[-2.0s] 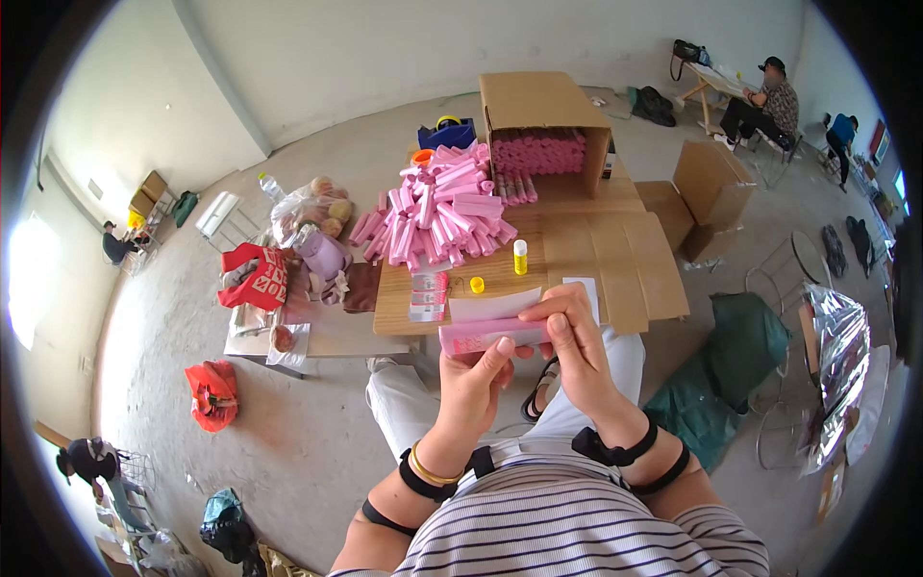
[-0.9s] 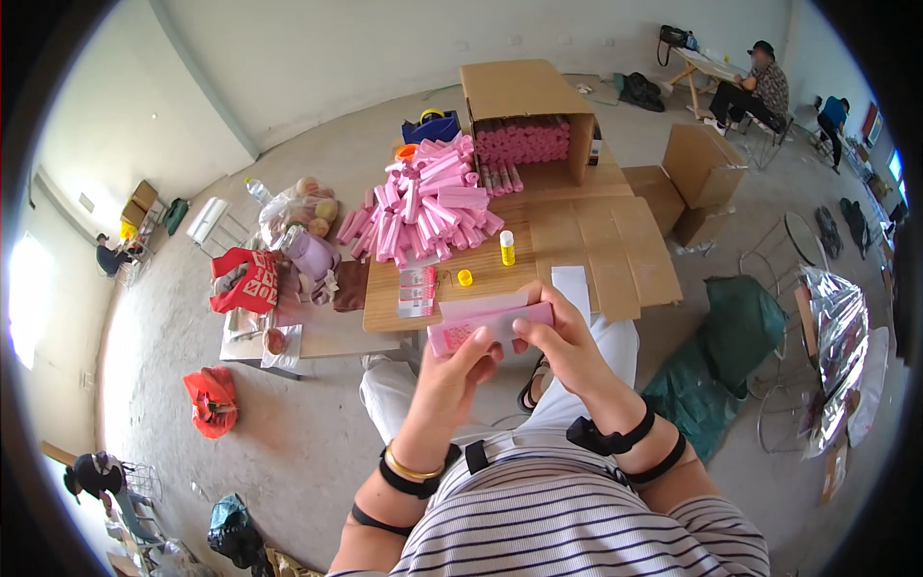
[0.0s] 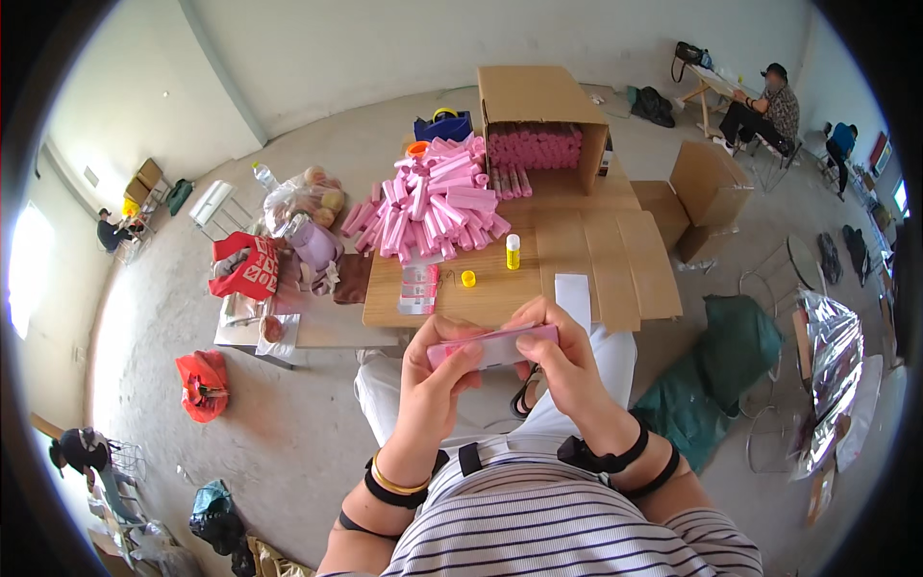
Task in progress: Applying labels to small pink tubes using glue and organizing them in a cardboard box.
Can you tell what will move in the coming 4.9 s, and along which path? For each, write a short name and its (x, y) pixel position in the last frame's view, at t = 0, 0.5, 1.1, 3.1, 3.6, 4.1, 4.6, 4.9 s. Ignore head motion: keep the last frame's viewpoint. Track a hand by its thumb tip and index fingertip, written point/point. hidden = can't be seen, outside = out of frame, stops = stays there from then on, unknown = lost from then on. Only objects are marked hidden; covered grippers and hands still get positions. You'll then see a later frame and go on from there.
pink tube: (493, 348) (483, 362) (483, 371) (469, 294) (441, 304) (432, 298) (448, 321) (427, 322)
white and pink paper label: (493, 346) (483, 361) (483, 371) (469, 294) (441, 304) (432, 298) (448, 321) (427, 322)
yellow glue stick: (512, 252) (512, 252) (512, 252) (512, 252) (512, 252) (488, 264) (484, 269) (486, 315)
left hand: (473, 344)/(469, 340) (465, 364)/(468, 358) (451, 380)/(455, 372) (440, 289)/(431, 274) (432, 302)/(463, 300) (417, 290)/(460, 284) (435, 305)/(474, 298) (410, 308)/(449, 288)
right hand: (522, 340)/(514, 333) (519, 351)/(502, 348) (510, 385)/(493, 371) (486, 324)/(504, 306) (520, 279)/(530, 269) (471, 285)/(474, 273) (459, 285)/(460, 257) (452, 340)/(462, 308)

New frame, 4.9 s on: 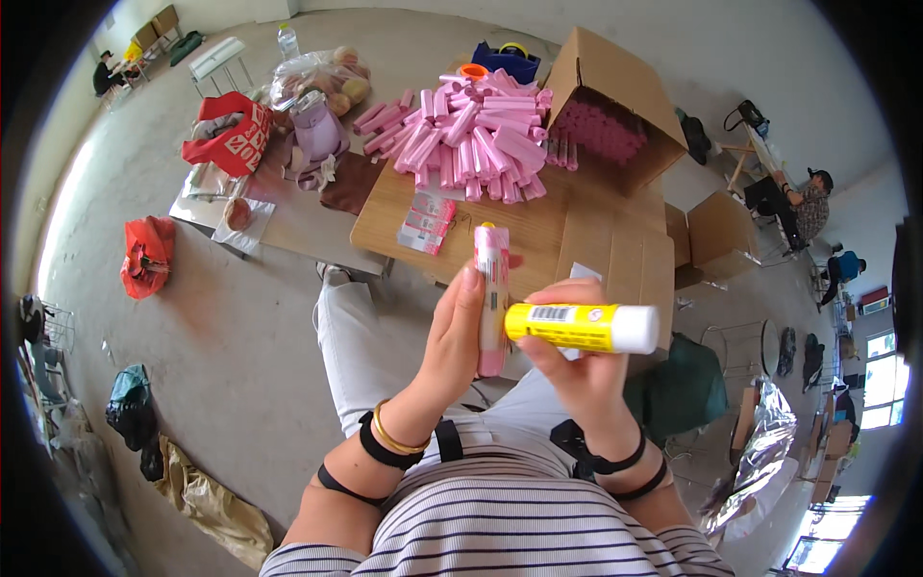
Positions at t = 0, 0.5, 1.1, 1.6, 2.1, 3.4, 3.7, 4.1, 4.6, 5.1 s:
pink tube: (492, 300) (486, 294) (487, 308) (475, 289) (809, 334) hidden (615, 179) stops
white and pink paper label: (492, 300) (486, 294) (487, 308) (475, 289) (809, 334) hidden (615, 179) stops
yellow glue stick: (581, 326) (569, 350) (565, 219) (551, 229) stops
pink tube: hidden hidden hidden hidden hidden (506, 166) (512, 166) (533, 214) (540, 299) (535, 349)
left hand: (466, 269)/(509, 257) (459, 268)/(505, 255) (473, 268)/(514, 277) (464, 255)/(500, 259) (515, 281)/(526, 281) (460, 309)/(464, 313) (487, 303)/(490, 308) (507, 210)/(501, 198) (552, 295)/(539, 283) (542, 340)/(533, 339)
right hand: (521, 336)/(544, 301) (507, 367)/(529, 336) (540, 226)/(552, 224) (542, 268)/(551, 267) (721, 278)/(721, 269) (566, 155)/(569, 153) (528, 172)/(536, 161) (564, 212)/(559, 224) (587, 314)/(577, 281) (572, 385)/(575, 352)

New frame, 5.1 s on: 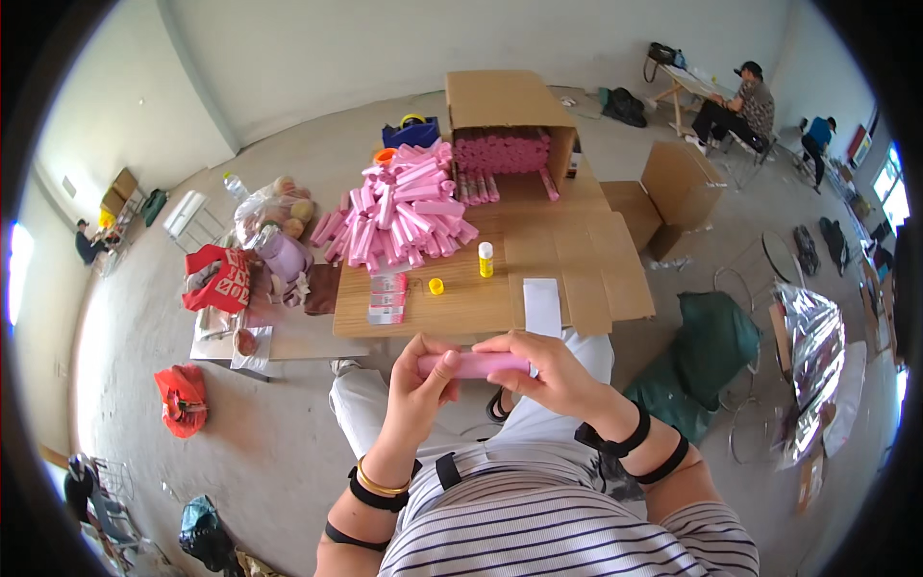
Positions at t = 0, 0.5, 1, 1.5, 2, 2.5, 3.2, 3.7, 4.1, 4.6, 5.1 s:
pink tube: (475, 365) (594, 356) (605, 353) (592, 327) (534, 328) (483, 333) (467, 342) (465, 343) (469, 346) (476, 349) (466, 365)
white and pink paper label: (542, 309) (542, 309) (547, 302) (556, 297) (540, 285) (481, 304) (450, 323) (451, 330) (455, 331) (459, 347) (459, 372)
left hand: (453, 353)/(453, 355) (517, 348)/(515, 351) (539, 318)/(533, 326) (547, 319)/(546, 309) (533, 341)/(542, 324) (474, 339)/(490, 332) (454, 344)/(471, 339) (455, 342)/(468, 338) (464, 344)/(475, 342) (453, 355)/(460, 349) (440, 371)/(440, 364)
right hand: (494, 381)/(485, 352) (606, 361)/(600, 355) (619, 355)/(613, 351) (613, 328)/(605, 321) (561, 330)/(552, 311) (511, 353)/(496, 323) (507, 363)/(499, 336) (514, 356)/(509, 321) (516, 346)/(494, 330) (499, 355)/(500, 332) (487, 366)/(481, 345)

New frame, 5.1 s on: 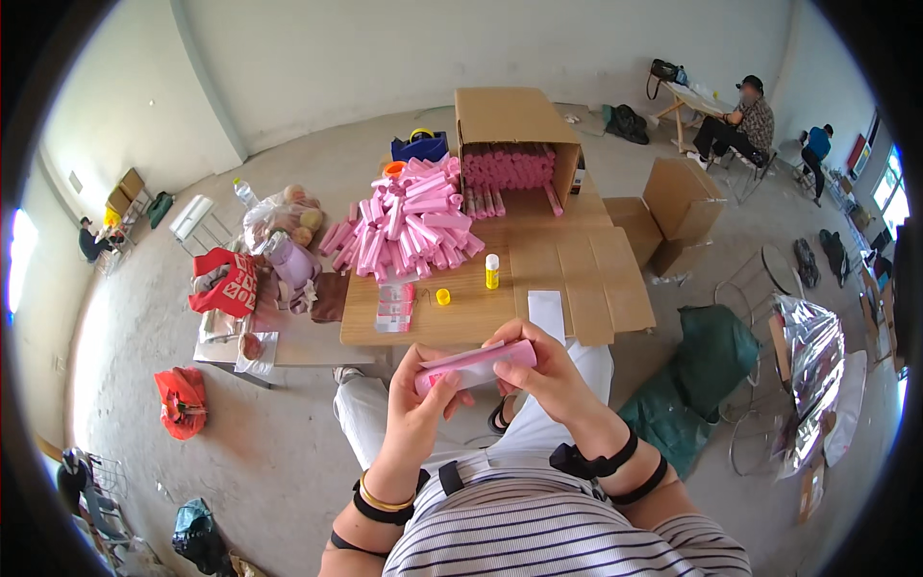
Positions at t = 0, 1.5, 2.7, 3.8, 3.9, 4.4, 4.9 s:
pink tube: (476, 368) (464, 384) (479, 401) (480, 396) (484, 394) (475, 398) (473, 395)
white and pink paper label: (473, 368) (464, 387) (479, 401) (480, 396) (484, 394) (475, 400) (473, 395)
left hand: (453, 370)/(452, 365) (442, 383)/(444, 379) (457, 417)/(465, 413) (465, 412)/(459, 410) (471, 415)/(464, 409) (454, 403)/(450, 396) (457, 397)/(447, 387)
right hand: (497, 366)/(492, 347) (486, 376)/(480, 368) (522, 389)/(501, 399) (509, 408)/(502, 394) (512, 404)/(509, 389) (496, 409)/(494, 387) (493, 401)/(483, 382)

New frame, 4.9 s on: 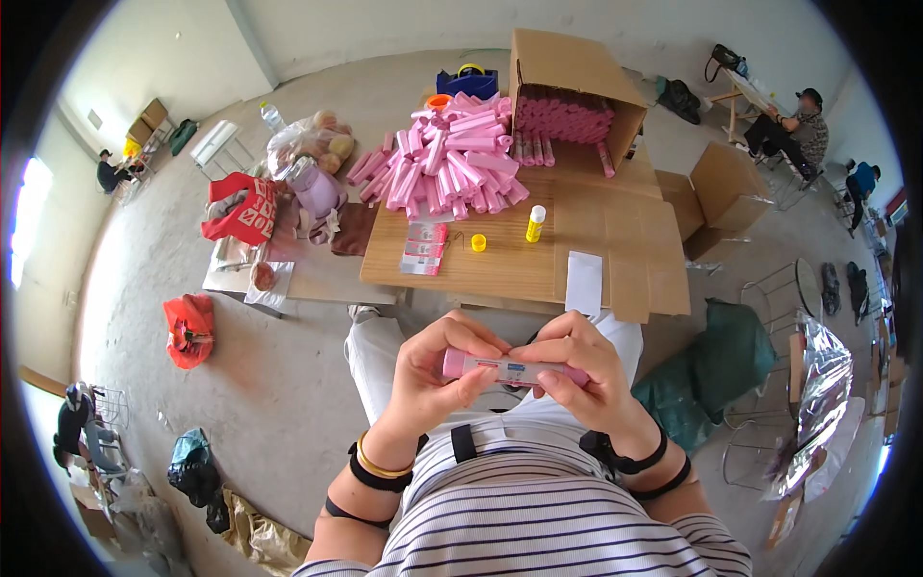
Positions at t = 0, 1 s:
pink tube: (515, 371) (460, 279)
white and pink paper label: (515, 371) (460, 279)
left hand: (498, 372)/(487, 358) (446, 269)/(476, 264)
right hand: (536, 380)/(528, 357) (528, 268)/(537, 261)

